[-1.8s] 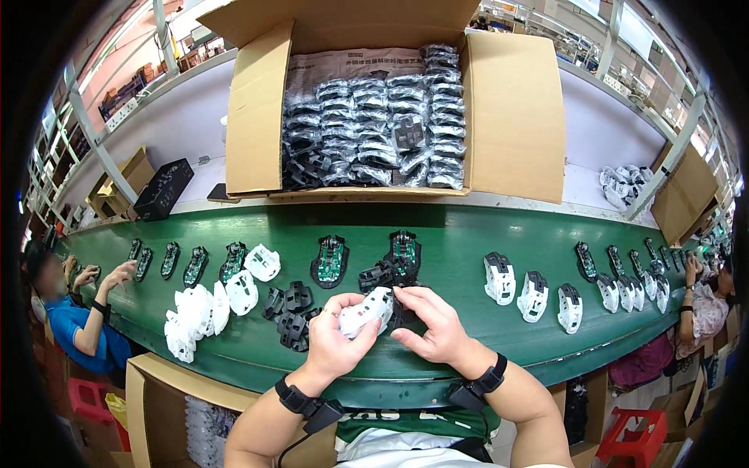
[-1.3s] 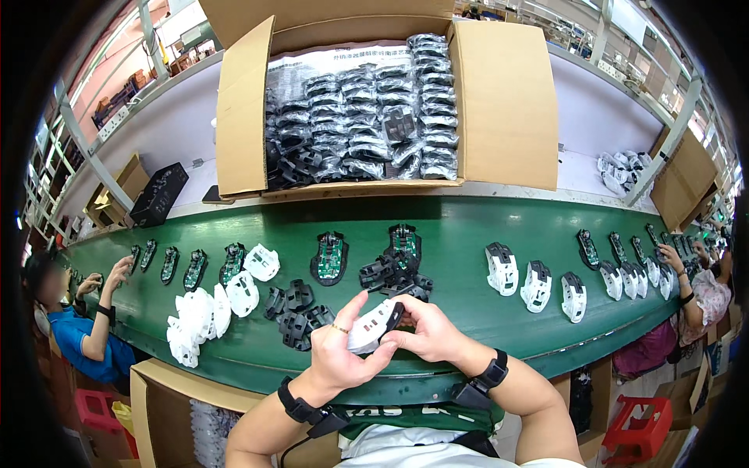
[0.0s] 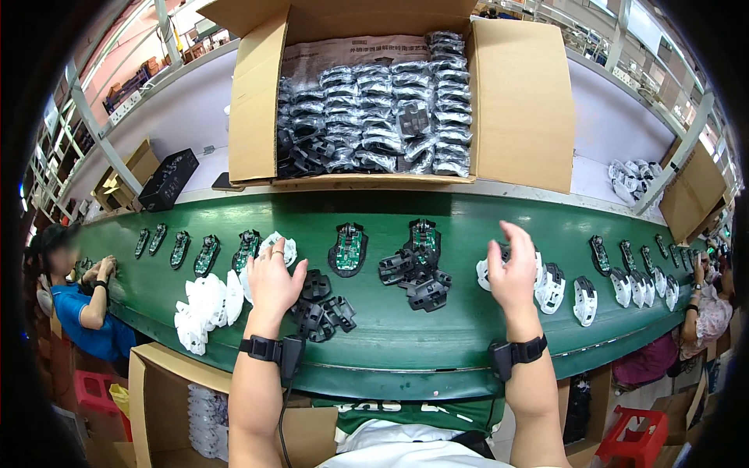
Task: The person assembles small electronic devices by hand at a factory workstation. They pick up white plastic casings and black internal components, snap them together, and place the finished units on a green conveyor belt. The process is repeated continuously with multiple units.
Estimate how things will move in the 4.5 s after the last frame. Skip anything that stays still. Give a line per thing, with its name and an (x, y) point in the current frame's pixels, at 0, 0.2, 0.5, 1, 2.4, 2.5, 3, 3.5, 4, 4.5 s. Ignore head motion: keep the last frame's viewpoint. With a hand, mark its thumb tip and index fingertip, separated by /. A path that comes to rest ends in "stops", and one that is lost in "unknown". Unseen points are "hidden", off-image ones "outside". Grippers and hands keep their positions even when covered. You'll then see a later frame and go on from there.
white mouse shell: (281, 248) (253, 256) (237, 273) (338, 307) (362, 342) (376, 318) (477, 276) stops
white mouse shell: (245, 285) (245, 285) (245, 285) (245, 285) (245, 285) (245, 285) (271, 271) (353, 280) (352, 298) (359, 311)
black plastic button piece: (488, 268) (501, 261) stops
black plastic button piece: (428, 292) (394, 298) (340, 327) (363, 311) (385, 343) (403, 315) (483, 254) stops
black plastic button piece: hidden hidden hidden hidden hidden hidden (388, 314) (397, 296) (406, 285) (379, 301)
left hand: (300, 264)/(279, 242) (304, 270)/(285, 260) (310, 264)/(293, 250) (386, 311)/(375, 277) (393, 348)/(384, 316) (383, 326)/(371, 287) (292, 276)/(286, 261) (360, 298)/(361, 269) (356, 298)/(360, 274) (381, 319)/(374, 286)
right hand: (487, 249)/(499, 232) (421, 309)/(425, 281) (407, 325)/(399, 294) (408, 325)/(417, 270) (405, 338)/(398, 323) (437, 297)/(429, 288) (399, 321)/(402, 293) (409, 307)/(413, 292) (419, 304)/(426, 275) (388, 331)/(394, 280)

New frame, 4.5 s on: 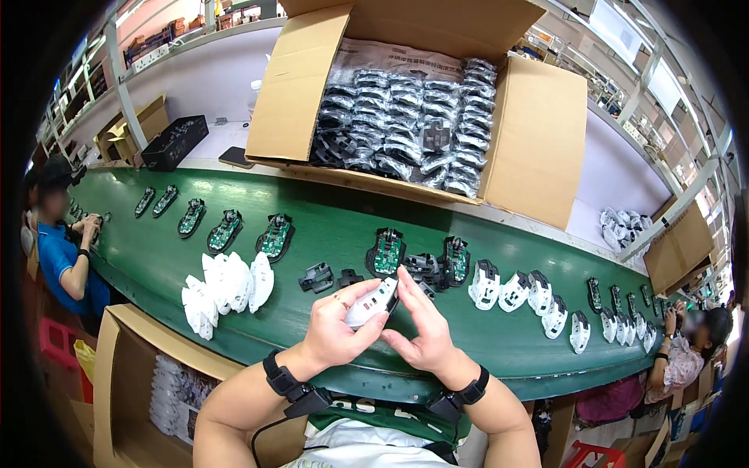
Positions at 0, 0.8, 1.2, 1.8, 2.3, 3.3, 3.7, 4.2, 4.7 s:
white mouse shell: (372, 304) (385, 323) (374, 319) (509, 327) stops
white mouse shell: (260, 282) (260, 282) (260, 282) (286, 278) (311, 274) (376, 315) (378, 308) (382, 318) (379, 332)
black plastic button piece: (393, 297) (403, 322) (391, 321) (490, 307) stops
black plastic button piece: hidden (430, 293) (430, 293) (420, 295) (413, 296) (395, 318) (384, 320) (395, 316) (391, 336)
left hand: (381, 318)/(378, 285) (382, 326)/(389, 308) (379, 313)/(379, 307) (288, 278)/(274, 245) (324, 273)/(305, 241) (368, 293)/(368, 304) (374, 302)/(371, 305) (404, 328)/(382, 313) (377, 332)/(383, 312)
right hand: (384, 331)/(399, 282) (379, 337)/(389, 297) (387, 331)/(383, 318) (413, 315)/(418, 285) (415, 305)/(414, 293) (386, 339)/(396, 305) (378, 340)/(391, 295) (379, 337)/(392, 300) (385, 347)/(384, 327)

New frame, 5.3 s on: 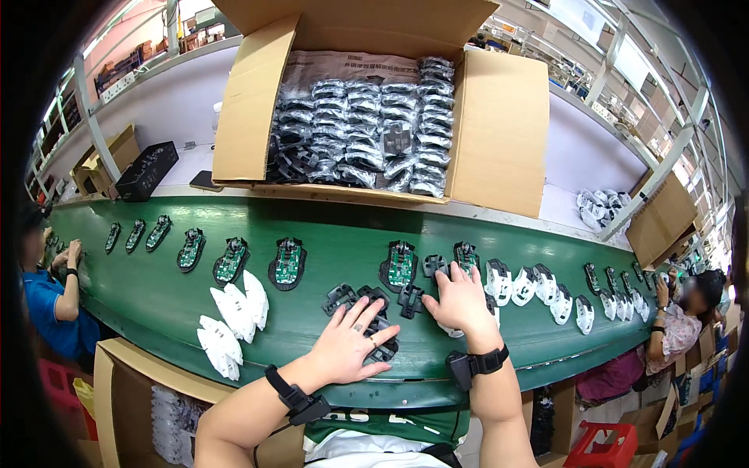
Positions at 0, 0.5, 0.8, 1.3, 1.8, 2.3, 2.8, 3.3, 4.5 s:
white mouse shell: (255, 298) (255, 298) (252, 302) (248, 308) (225, 312) (225, 312) (225, 312) (232, 315) (193, 281)
white mouse shell: hidden hidden hidden hidden (213, 287) (189, 271) (195, 250) (168, 269) (168, 269)
white mouse shell: (218, 352) (218, 352) (218, 352) (187, 338) (167, 328) (150, 299) (140, 295) stops
black plastic button piece: (429, 320) (478, 299) stops
pile of black plastic pieces: (363, 318) (326, 303) (330, 310) (330, 310) (332, 312) (335, 312) (342, 314) (333, 311) (353, 310)
left hand: (385, 368)/(393, 329) (338, 337)/(336, 293) (308, 335)/(299, 287) (239, 332)/(260, 303) (201, 311)/(219, 288) (177, 298)/(171, 273) (190, 272)/(195, 250) (265, 337)/(259, 293) (205, 292)/(186, 266)
right hand: (426, 297)/(441, 271) (375, 364)/(368, 329) (392, 343)/(390, 295) (426, 334)/(432, 287) (358, 374)/(359, 312) (353, 365)/(347, 318) (361, 357)/(355, 310) (358, 359)/(352, 310) (385, 317)/(381, 299)

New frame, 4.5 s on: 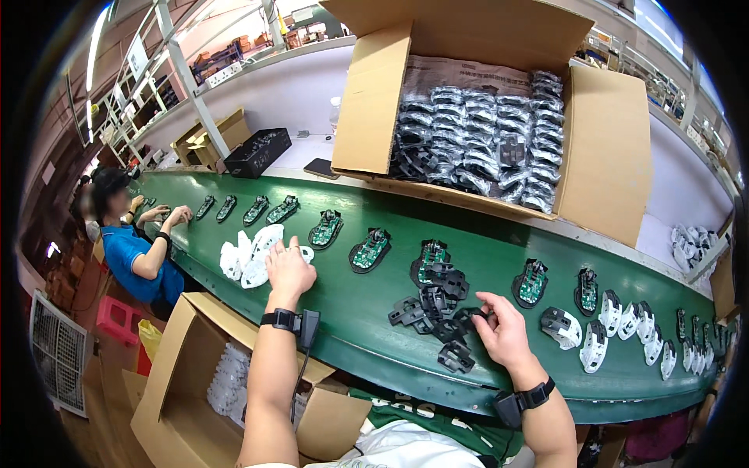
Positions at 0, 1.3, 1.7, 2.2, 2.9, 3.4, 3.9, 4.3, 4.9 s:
white mouse shell: (297, 255) (365, 266) (457, 311) (463, 314) (485, 324) (473, 332) (533, 308) (555, 308) (555, 308)
white mouse shell: hidden (272, 276) (272, 276) (272, 276) (272, 276) (272, 276) (272, 276) (272, 276) (413, 277)
black plastic button piece: (473, 317) (505, 307) (502, 298) (472, 315) (488, 333) (475, 341) (525, 313) (558, 292) (558, 292)
black plastic button piece: (456, 357) (456, 357) (456, 357) (456, 357) (456, 357) (456, 357) (456, 357) (459, 354) (461, 318)
left hand: (305, 268)/(290, 242) (361, 291)/(344, 259) (441, 338)/(437, 296) (446, 341)/(448, 301) (444, 361)/(461, 316) (447, 353)/(444, 326) (404, 302)/(399, 282) (286, 292)/(268, 269) (413, 295)/(409, 262)
right hand: (477, 321)/(477, 303) (482, 320)/(502, 311) (484, 317)/(495, 294) (451, 341)/(466, 299) (445, 349)/(463, 318) (450, 357)/(455, 337) (510, 332)/(524, 303) (442, 377)/(451, 332) (459, 318)/(455, 305)

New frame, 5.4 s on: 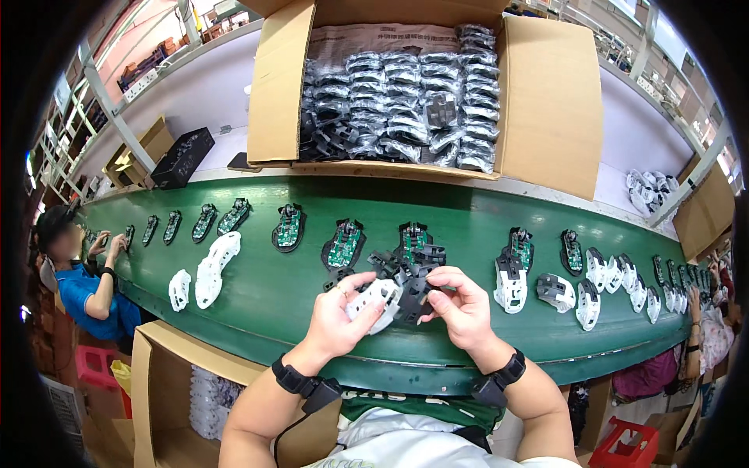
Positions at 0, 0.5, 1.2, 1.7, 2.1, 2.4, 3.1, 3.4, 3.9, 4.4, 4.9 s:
white mouse shell: (374, 304) (381, 306) (394, 313) (387, 332) (408, 316) (501, 284) (517, 271) stops
white mouse shell: (208, 283) (208, 283) (208, 283) (208, 283) (208, 283) (208, 283) (213, 273) (379, 294) (406, 301) (401, 314) (400, 297)
black plastic button piece: (414, 298) (409, 293) (408, 306) (403, 335) (410, 313) (454, 290) (513, 256) stops
black plastic button piece: hidden hidden hidden hidden hidden hidden (430, 289) (427, 295) (430, 292) (421, 302) (417, 317)
left hand: (381, 307)/(373, 278) (392, 311)/(385, 292) (414, 330)/(393, 296) (386, 338)/(388, 315) (388, 318)/(390, 293) (347, 278)/(345, 262) (227, 282)/(205, 265) (378, 315)/(374, 276) (406, 332)/(406, 297) (387, 309)/(390, 311) (403, 329)/(392, 296)
right hand: (429, 297)/(423, 283) (408, 323)/(413, 284) (395, 333)/(398, 289) (399, 340)/(396, 312) (428, 309)/(421, 295) (492, 257)/(498, 239) (421, 300)/(428, 268) (434, 283)/(414, 276) (415, 301)/(405, 285) (394, 332)/(398, 300) (399, 328)/(404, 300)

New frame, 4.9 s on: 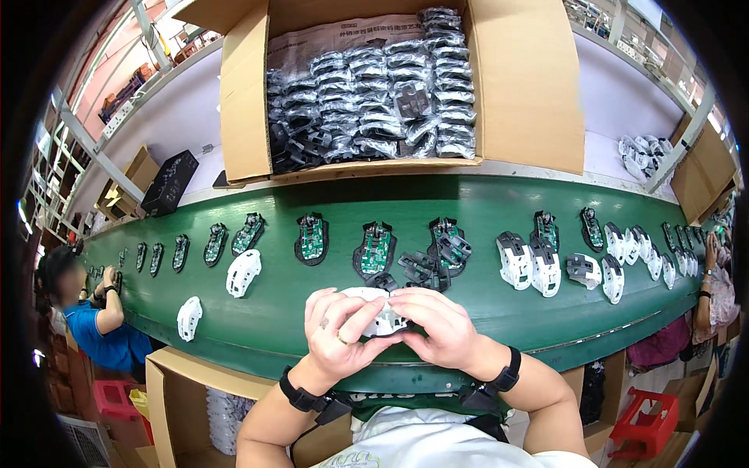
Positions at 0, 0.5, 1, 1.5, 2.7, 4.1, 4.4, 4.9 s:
white mouse shell: (374, 314) (363, 343) (513, 292) stops
white mouse shell: (243, 273) (243, 273) (243, 273) (243, 273) (289, 258) (383, 308) (390, 313) (372, 324)
black plastic button piece: (391, 335) (379, 363) (500, 285) stops
black plastic button piece: (453, 248) (453, 248) (453, 248) (486, 254) (415, 317) (392, 297) (399, 300) (387, 324)
pile of black plastic pieces: (414, 274) (414, 274) (414, 274) (422, 293) (296, 306) stops
left hand: (399, 334)/(381, 304) (381, 373)/(376, 326) (407, 329)/(401, 293) (434, 312)/(443, 294) (305, 275)/(293, 248) (399, 322)/(390, 284) (402, 327)/(395, 287) (390, 318)/(384, 293)
right hand: (394, 334)/(394, 307) (399, 359)/(390, 340) (479, 260)/(493, 231) (473, 249)/(472, 238) (421, 320)/(414, 283) (400, 315)/(402, 282) (396, 320)/(397, 294) (405, 326)/(397, 306)

